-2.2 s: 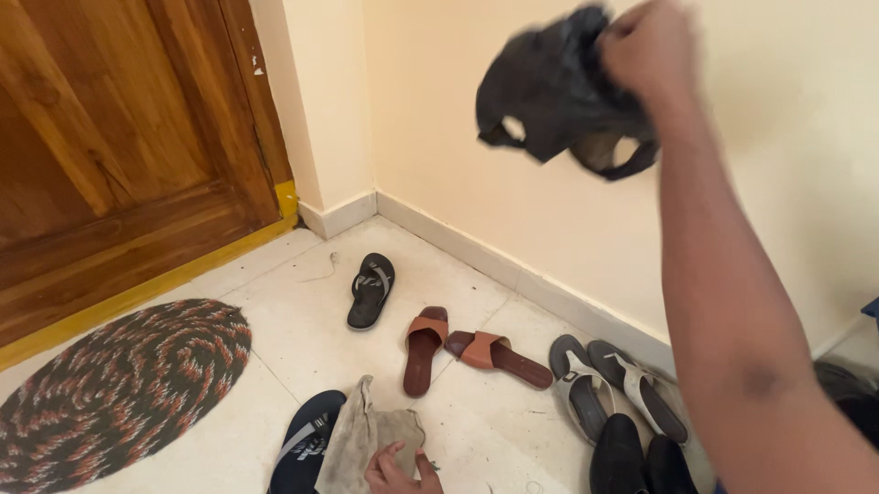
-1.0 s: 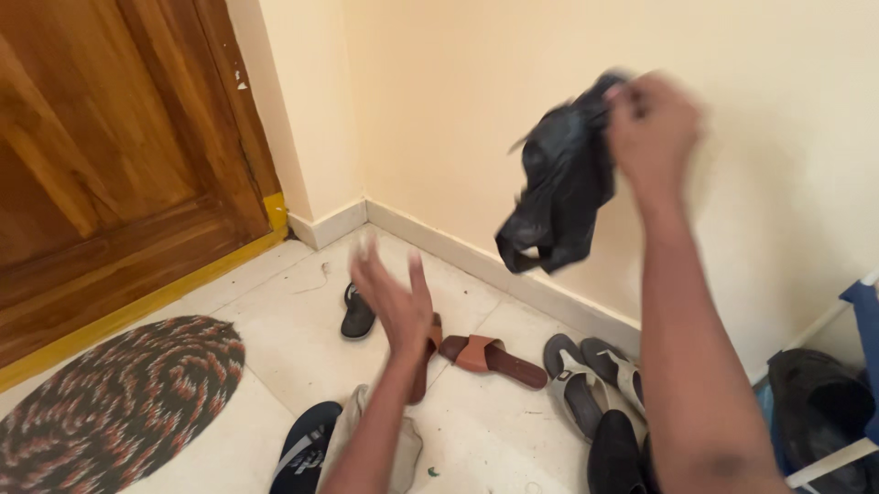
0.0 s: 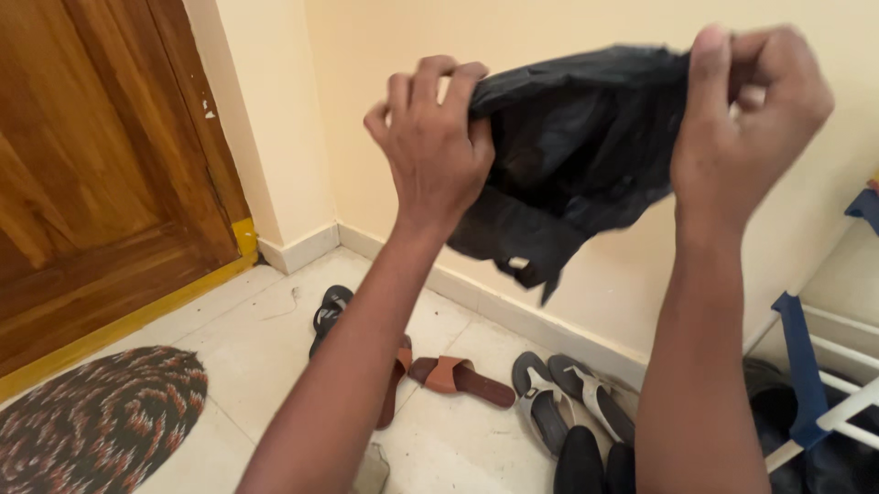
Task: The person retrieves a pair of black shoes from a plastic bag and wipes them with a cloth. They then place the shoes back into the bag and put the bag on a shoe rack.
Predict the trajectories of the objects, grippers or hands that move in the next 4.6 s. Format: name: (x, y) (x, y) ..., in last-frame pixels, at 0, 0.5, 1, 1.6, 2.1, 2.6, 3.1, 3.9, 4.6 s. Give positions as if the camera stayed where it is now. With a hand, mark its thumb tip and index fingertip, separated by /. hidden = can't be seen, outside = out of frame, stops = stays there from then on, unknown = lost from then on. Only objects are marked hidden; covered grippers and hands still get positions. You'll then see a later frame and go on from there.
black plastic bag: (566, 154) (594, 37) (472, 238) (471, 258) (530, 227) (561, 301) (544, 433) outside (501, 401)
pair of black shoes: (593, 464) (593, 464) (593, 464) (593, 464) (593, 464) (593, 464) (593, 464) (593, 464) outside
left hand: (475, 115)/(474, 83) (458, 94)/(455, 51) (436, 181)/(438, 171) (423, 251)/(425, 246) (458, 172)/(480, 188) (505, 161)/(523, 169) outside/(495, 391) (496, 472)/(497, 464) (484, 375)/(478, 297)
right hand: (709, 57)/(715, 98) (790, 69)/(777, 79) (536, 185)/(542, 202) (530, 237)/(534, 243) (596, 221)/(673, 145) (576, 363)/(569, 355) (610, 421)/(579, 410) outside outside

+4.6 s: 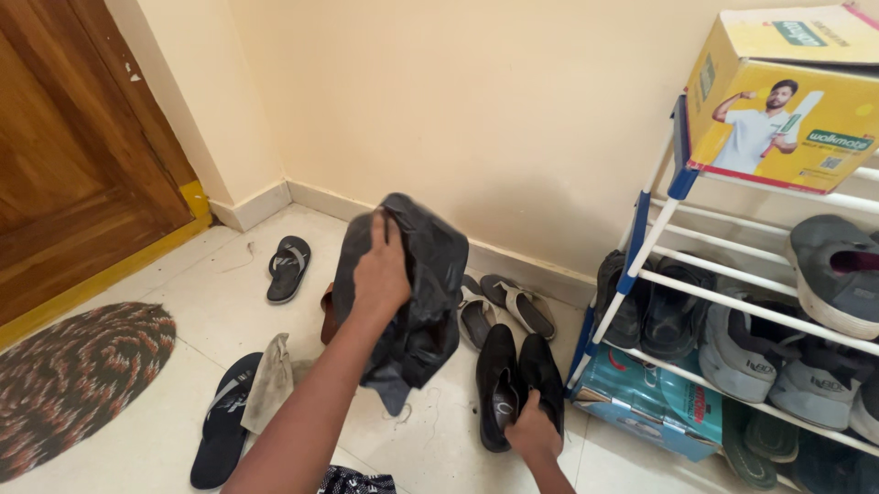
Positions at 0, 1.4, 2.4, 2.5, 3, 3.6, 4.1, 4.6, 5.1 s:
black plastic bag: (409, 299) (460, 324) (486, 344) (482, 351) (483, 370) (478, 363) (461, 372) stops
pair of black shoes: (519, 384) (518, 404) hidden hidden hidden hidden hidden hidden hidden
left hand: (395, 280)/(385, 219) (427, 313)/(461, 262) (431, 325)/(402, 323) (447, 344)/(443, 353) (455, 406)/(453, 410) (454, 448)/(459, 395) (473, 446)/(473, 416) (483, 438)/(470, 426) (468, 440)/(471, 429)
right hand: (509, 428)/(534, 390) (538, 407)/(528, 390) (507, 351)/(493, 348) (499, 362)/(489, 355) (467, 411)/(473, 402) (550, 440)/(534, 392) (488, 438)/(477, 444) (482, 459)/(497, 449) (462, 425)/(467, 432)

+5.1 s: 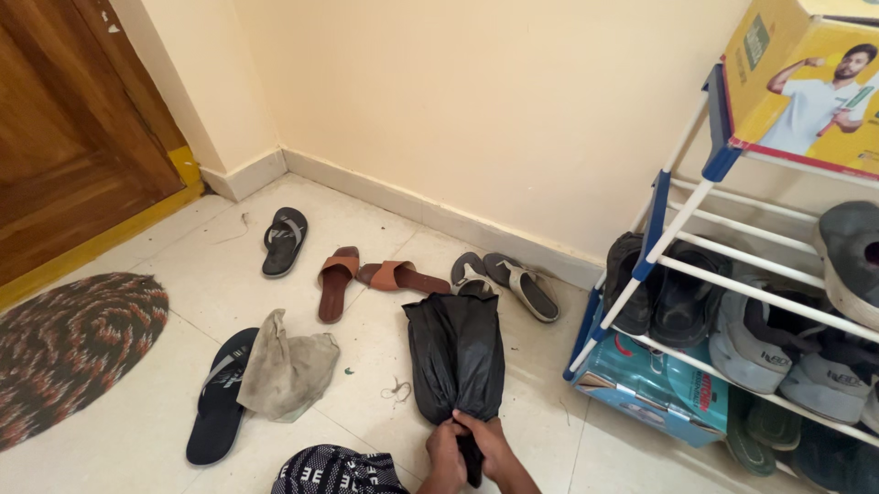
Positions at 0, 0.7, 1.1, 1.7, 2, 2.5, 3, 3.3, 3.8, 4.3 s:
black plastic bag: (456, 360) (452, 343) (448, 341) (513, 319) (623, 375) (762, 316) (718, 251) (708, 260) (724, 247) (721, 229)
left hand: (460, 423)/(463, 412) (397, 380)/(425, 406) (405, 359)/(430, 344) (444, 359)/(482, 334) (529, 403)/(584, 378) (682, 313)/(750, 320) (684, 238)/(716, 243) (715, 262)/(651, 271) (731, 257)/(691, 263) (753, 294)/(663, 221)
right hand: (455, 409)/(459, 415) (473, 379)/(475, 376) (464, 363)/(470, 361) (572, 424)/(562, 419) (673, 483)/(676, 484) (811, 454)/(808, 453) (755, 334)/(757, 334) (718, 339)/(734, 338) (755, 316)/(743, 296) (729, 284)/(728, 296)

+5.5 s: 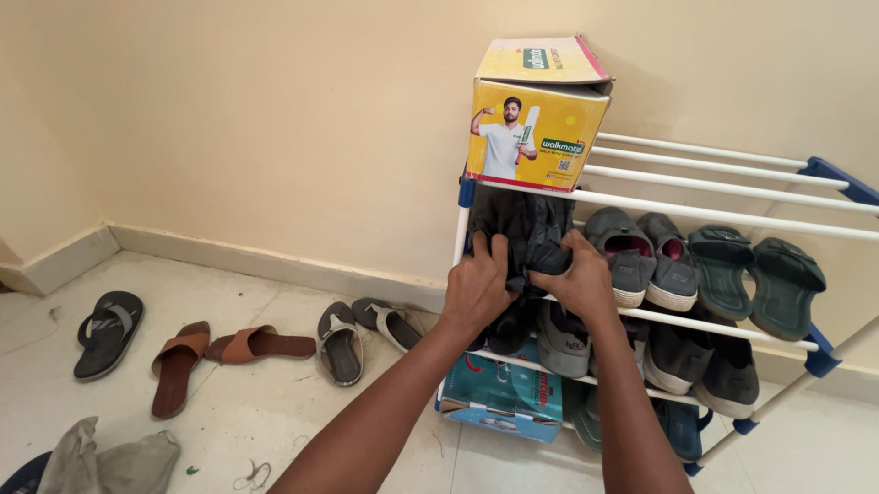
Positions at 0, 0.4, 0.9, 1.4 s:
left hand: (515, 286)/(497, 249) (504, 285)/(498, 237) (456, 345)/(429, 314) (424, 386)/(393, 359)
right hand: (532, 276)/(563, 252) (528, 282)/(566, 242) (504, 351)/(515, 338) (466, 359)/(478, 319)

